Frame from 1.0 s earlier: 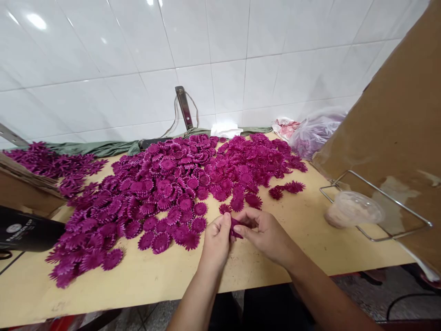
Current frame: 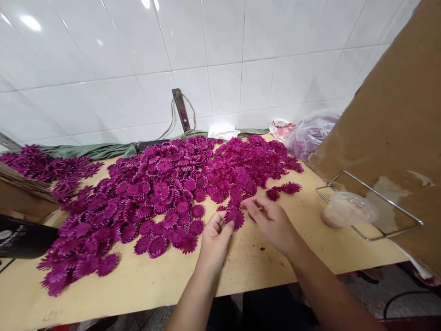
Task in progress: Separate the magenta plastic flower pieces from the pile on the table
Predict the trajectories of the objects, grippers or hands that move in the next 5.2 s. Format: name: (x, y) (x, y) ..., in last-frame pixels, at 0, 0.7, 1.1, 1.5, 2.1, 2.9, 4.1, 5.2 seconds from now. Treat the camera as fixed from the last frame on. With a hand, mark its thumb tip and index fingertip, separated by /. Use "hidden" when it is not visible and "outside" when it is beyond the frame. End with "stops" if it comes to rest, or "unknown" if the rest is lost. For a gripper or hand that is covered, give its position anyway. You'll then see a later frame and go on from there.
small stack of magenta flower pieces: (234, 219) (236, 231) (236, 228) (236, 227) (231, 224) (257, 214) (253, 218) hidden
left hand: (239, 219)/(236, 217) (240, 217)/(235, 234) (239, 220)/(237, 231) (240, 219)/(231, 235) (237, 222)/(234, 227) (246, 221)/(242, 231) (237, 216)/(234, 220) (209, 219)/(210, 212)
right hand: (244, 203)/(238, 205) (235, 228)/(236, 230) (265, 186)/(263, 181) (233, 235)/(231, 229) (272, 187)/(272, 190) (259, 206)/(252, 214) (256, 217)/(251, 216) (231, 218)/(222, 217)

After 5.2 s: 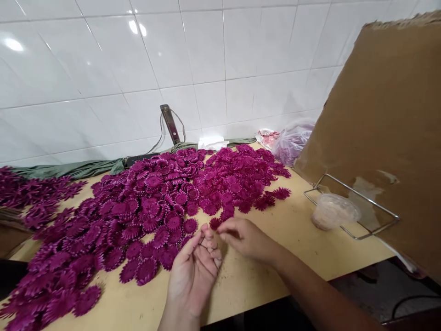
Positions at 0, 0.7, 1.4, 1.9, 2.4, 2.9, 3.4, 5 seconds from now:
thick stack of magenta flower pieces: (190, 225) (190, 225) (192, 225) (204, 233) (218, 230) (223, 226) (227, 244) (330, 207)
thin magenta flower piece: hidden hidden hidden hidden hidden hidden (214, 232) (200, 226)
left hand: (202, 235)/(203, 227) (169, 241)/(168, 236) (170, 247)/(170, 241) (203, 234)/(204, 230) (215, 234)/(215, 225) (223, 234)/(219, 219) (209, 223)/(208, 227) (215, 231)/(218, 223)
right hand: (226, 231)/(217, 231) (223, 209)/(218, 213) (195, 222)/(194, 218) (203, 235)/(195, 234) (217, 224)/(218, 234) (221, 217)/(225, 232) (221, 244)/(221, 249) (332, 207)/(335, 216)

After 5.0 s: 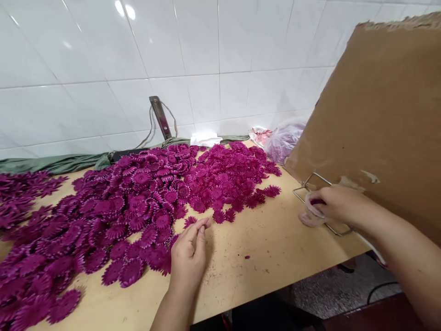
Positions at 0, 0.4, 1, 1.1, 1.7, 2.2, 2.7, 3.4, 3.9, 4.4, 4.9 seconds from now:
thick stack of magenta flower pieces: (316, 204) (322, 203) (231, 227) (227, 230) (220, 228) (218, 223) (215, 239) (226, 234) (221, 228) (211, 231) (205, 239)
left hand: (204, 229)/(208, 220) (204, 230)/(209, 220) (237, 230)/(239, 238) (230, 230)/(231, 240) (211, 228)/(217, 239) (222, 229)/(219, 214) (201, 219)/(203, 227) (211, 226)/(214, 217) (228, 233)/(223, 216) (211, 223)/(212, 229) (209, 230)/(208, 236)
right hand: (318, 204)/(320, 212) (319, 203)/(319, 207) (233, 227)/(228, 229) (229, 231)/(222, 230) (218, 225)/(213, 225) (218, 212)/(221, 227) (210, 241)/(204, 240) (221, 229)/(218, 235) (219, 211)/(220, 228) (216, 228)/(208, 223) (230, 181)/(227, 183)

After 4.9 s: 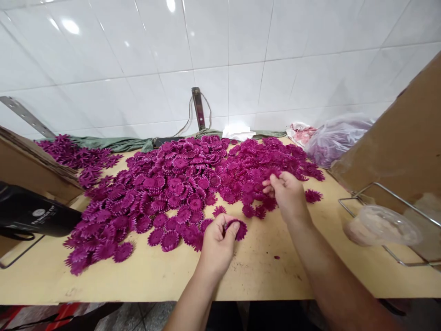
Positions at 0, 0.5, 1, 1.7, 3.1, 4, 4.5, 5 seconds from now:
thick stack of magenta flower pieces: (236, 229) (217, 204) (215, 208) (234, 214) (231, 215) (233, 214) (231, 212) (234, 216)
thin magenta flower piece: (219, 211) (231, 203) (240, 196) hidden hidden hidden hidden hidden
left hand: (240, 222)/(239, 226) (224, 196)/(217, 207) (222, 198)/(216, 211) (241, 207)/(235, 219) (234, 202)/(235, 215) (243, 208)/(235, 219) (237, 204)/(233, 213) (244, 210)/(240, 216)
right hand: (266, 177)/(261, 179) (216, 236)/(211, 240) (247, 197)/(239, 195) (235, 217)/(231, 204) (235, 203)/(232, 196) (249, 183)/(249, 170) (231, 215)/(222, 207) (239, 204)/(235, 208)

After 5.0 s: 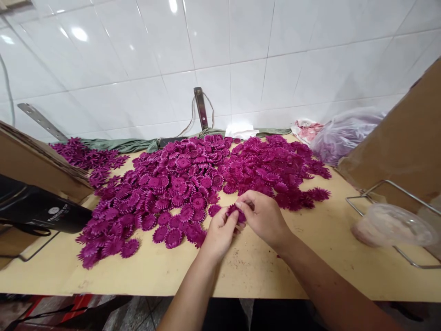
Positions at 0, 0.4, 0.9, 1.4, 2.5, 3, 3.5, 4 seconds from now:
thick stack of magenta flower pieces: (236, 214) (238, 221) (233, 213) (238, 213) (247, 212) (244, 217) (256, 222) (254, 226)
left hand: (246, 208)/(242, 215) (246, 220)/(243, 228) (239, 210)/(231, 223) (237, 208)/(239, 225) (244, 216)/(248, 209) (240, 201)/(234, 209) (231, 193)/(230, 186) (260, 228)/(253, 212)
right hand: (241, 202)/(237, 206) (266, 176)/(263, 170) (231, 218)/(225, 204) (237, 212)/(234, 215) (250, 214)/(243, 212) (248, 223)/(242, 220) (252, 220)/(250, 218) (256, 209)/(253, 227)

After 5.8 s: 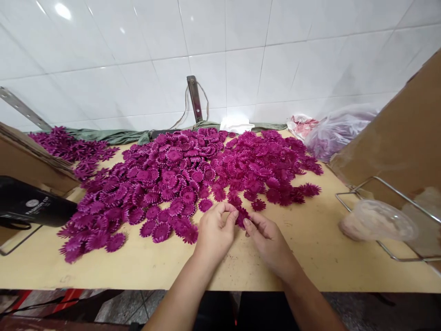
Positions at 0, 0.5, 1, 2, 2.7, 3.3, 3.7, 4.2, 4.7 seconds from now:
thick stack of magenta flower pieces: (241, 218) (239, 225) (233, 226) (229, 227) (228, 215) (218, 219) (229, 216) (228, 217) (229, 222)
left hand: (236, 211)/(238, 217) (217, 188)/(215, 177) (240, 227)/(236, 216) (230, 213)/(230, 228) (231, 222)/(231, 216) (223, 210)/(215, 226) (231, 212)/(228, 224) (232, 213)/(231, 216) (229, 209)/(229, 222)
right hand: (242, 220)/(241, 229) (241, 225)/(235, 222) (238, 218)/(242, 236) (236, 227)/(223, 217) (234, 214)/(239, 227) (246, 180)/(252, 160) (229, 207)/(229, 212) (246, 182)/(245, 167) (229, 210)/(225, 215)

